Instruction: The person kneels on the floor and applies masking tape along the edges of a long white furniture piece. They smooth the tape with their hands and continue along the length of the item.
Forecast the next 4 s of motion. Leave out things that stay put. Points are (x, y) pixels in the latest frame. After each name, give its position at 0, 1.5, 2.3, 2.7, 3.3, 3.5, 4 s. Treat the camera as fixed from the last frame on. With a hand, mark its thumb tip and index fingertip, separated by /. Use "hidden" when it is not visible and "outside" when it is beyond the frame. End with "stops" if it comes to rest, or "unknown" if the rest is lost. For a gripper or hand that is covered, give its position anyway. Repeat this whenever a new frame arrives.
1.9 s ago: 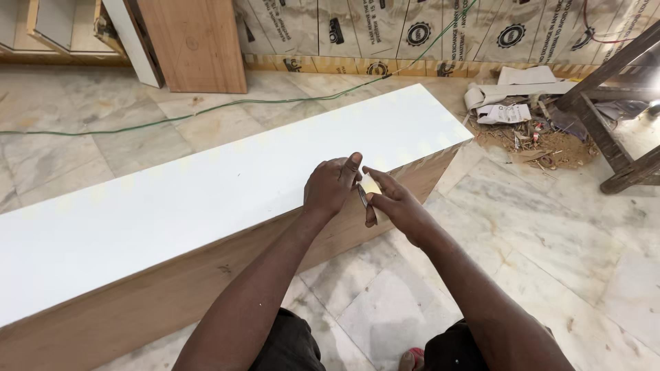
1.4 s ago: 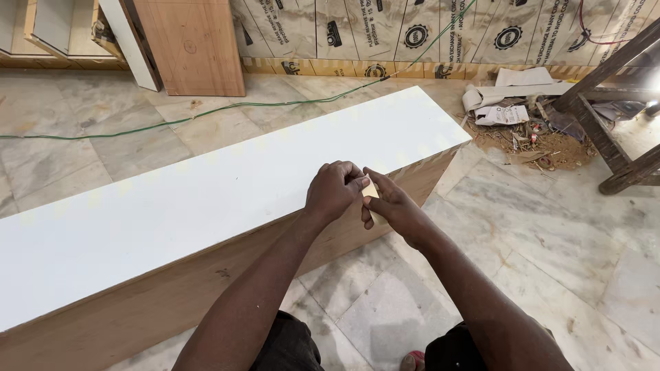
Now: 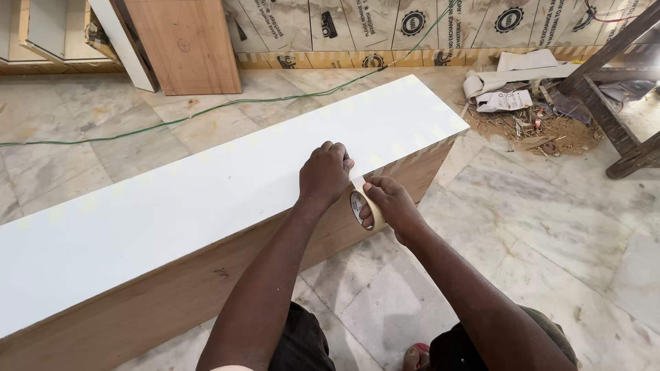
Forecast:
roll of masking tape: (366, 209) (366, 218) (360, 217) (358, 219) (356, 220) (354, 218) (366, 221)
left hand: (350, 161)/(342, 163) (367, 180)/(349, 163) (359, 185)/(351, 162) (349, 179)/(348, 163) stops
right hand: (368, 184)/(363, 185) (364, 191)/(359, 199) (362, 192)/(355, 194) (360, 194)/(353, 194) (360, 192)/(352, 194) (359, 193)/(356, 194) (376, 200)/(373, 199)

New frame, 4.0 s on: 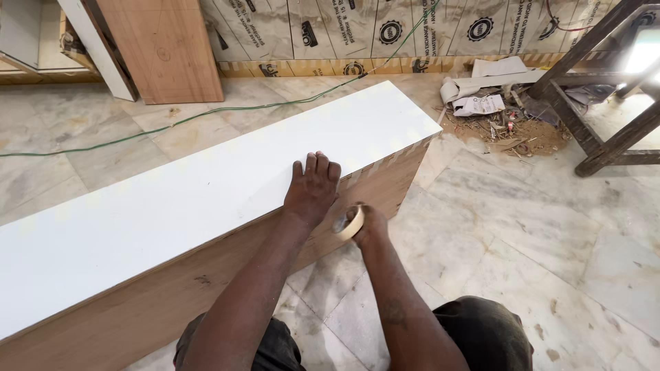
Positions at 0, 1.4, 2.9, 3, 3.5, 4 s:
roll of masking tape: (350, 223) (361, 201) (405, 146) (386, 132) (326, 116) (318, 118)
left hand: (329, 183)/(327, 163) (337, 186)/(331, 161) (314, 156)/(295, 129) (290, 168)/(270, 139) (278, 173)/(252, 144) (251, 186)/(223, 157)
right hand: (359, 201)/(356, 201) (361, 172)/(368, 183) (380, 148)/(392, 132) (369, 143)/(374, 124) (316, 142)/(309, 103) (313, 126)/(313, 99)

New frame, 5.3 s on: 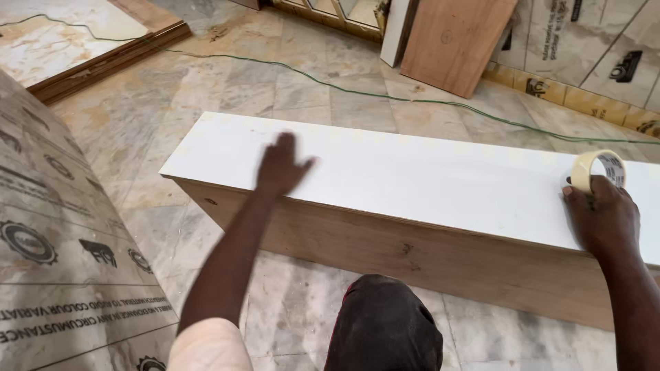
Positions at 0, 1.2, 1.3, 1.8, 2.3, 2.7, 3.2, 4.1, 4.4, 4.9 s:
roll of masking tape: (598, 173) (301, 150) (299, 146) (303, 145) (311, 142) (331, 138) (315, 134) stops
left hand: (315, 161)/(289, 135) (281, 153)/(270, 131) (281, 151)/(270, 129) (243, 127)/(218, 115) (263, 136)/(243, 117) (318, 164)/(297, 135) (302, 160)/(279, 125) (508, 165)/(491, 136) (511, 167)/(496, 135) (515, 168)/(499, 133)
right hand: (567, 192)/(588, 203) (298, 170)/(298, 156) (298, 169)/(298, 154) (302, 170)/(303, 156) (307, 161)/(310, 149) (326, 160)/(328, 145) (355, 176)/(365, 145) (584, 183)/(615, 162) (647, 187)/outside outside

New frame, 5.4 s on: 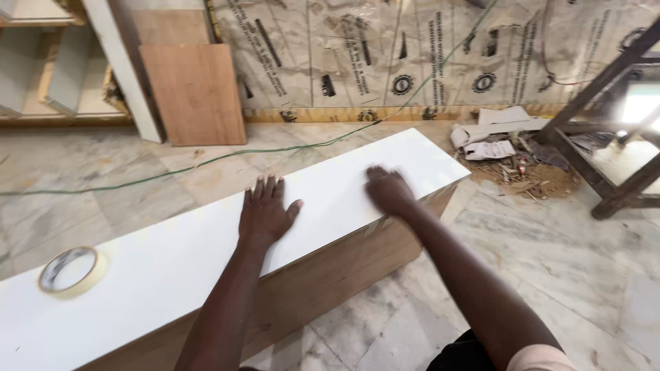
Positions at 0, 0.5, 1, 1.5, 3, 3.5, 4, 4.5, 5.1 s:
roll of masking tape: (72, 271) (72, 271) (72, 271) (72, 271) (72, 271) (72, 271) (86, 273) (255, 217) (395, 207)
left hand: (300, 201)/(280, 178) (298, 221)/(282, 196) (220, 256)/(192, 232) (191, 269)/(186, 248) (254, 326)/(261, 298) (216, 292)/(199, 257) (119, 276)/(96, 279) (262, 232)/(261, 231) (338, 180)/(334, 182)
right hand: (370, 184)/(369, 177) (338, 199)/(349, 173) (310, 239)/(316, 205) (346, 198)/(356, 178) (294, 200)/(308, 179) (215, 310)/(200, 299) (267, 270)/(264, 233) (314, 252)/(313, 223) (386, 225)/(386, 215)

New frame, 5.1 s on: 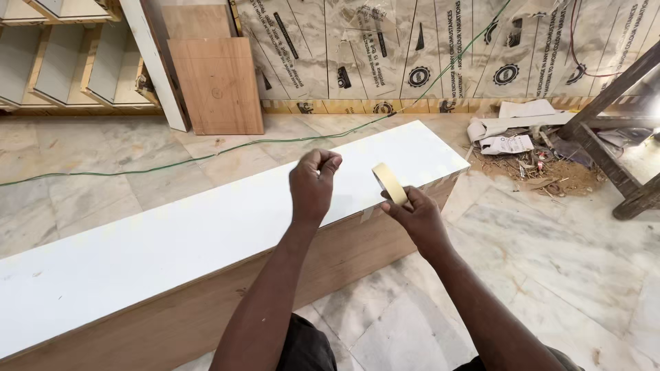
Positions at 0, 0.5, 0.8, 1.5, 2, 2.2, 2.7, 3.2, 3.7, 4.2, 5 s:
roll of masking tape: (390, 184) (372, 188) (365, 189) (370, 191) (371, 193) (365, 196) (363, 180) (365, 179) (356, 196) (356, 213) (339, 193)
left hand: (339, 158)/(336, 161) (335, 159)/(334, 178) (302, 160)/(293, 152) (335, 174)/(328, 166) (325, 173)/(323, 171) (322, 167)/(324, 164) (322, 169)/(318, 169) (322, 172)/(322, 170) (329, 173)/(330, 172) (338, 179)/(341, 185) (337, 170)/(346, 158)
right hand: (383, 204)/(386, 195) (378, 210)/(374, 193) (373, 210)/(369, 194) (382, 194)/(380, 195) (391, 188)/(386, 190) (386, 189)/(382, 192) (380, 184)/(377, 183) (393, 186)/(389, 182) (382, 206)/(374, 203) (381, 221)/(372, 218) (373, 170)/(368, 164)

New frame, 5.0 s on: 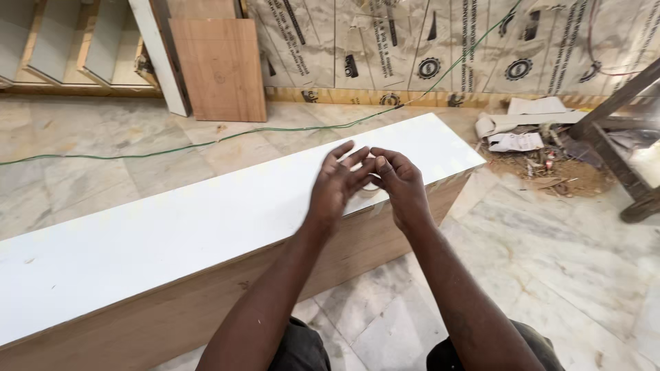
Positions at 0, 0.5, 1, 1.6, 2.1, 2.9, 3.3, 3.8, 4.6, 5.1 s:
left hand: (344, 158)/(353, 146) (399, 183)/(393, 152) (373, 171)/(388, 146) (397, 188)/(411, 158) (395, 181)/(393, 147) (370, 167)/(418, 160) (378, 172)/(422, 160) (356, 160)/(418, 156) (354, 162)/(418, 154) (409, 192)/(428, 165)
right hand: (381, 159)/(375, 153) (417, 158)/(406, 157) (422, 156)/(410, 150) (439, 150)/(424, 154) (427, 154)/(412, 159) (422, 153)/(404, 156) (433, 149)/(412, 166) (412, 154)/(401, 154) (425, 153)/(415, 142) (428, 146)/(422, 149)

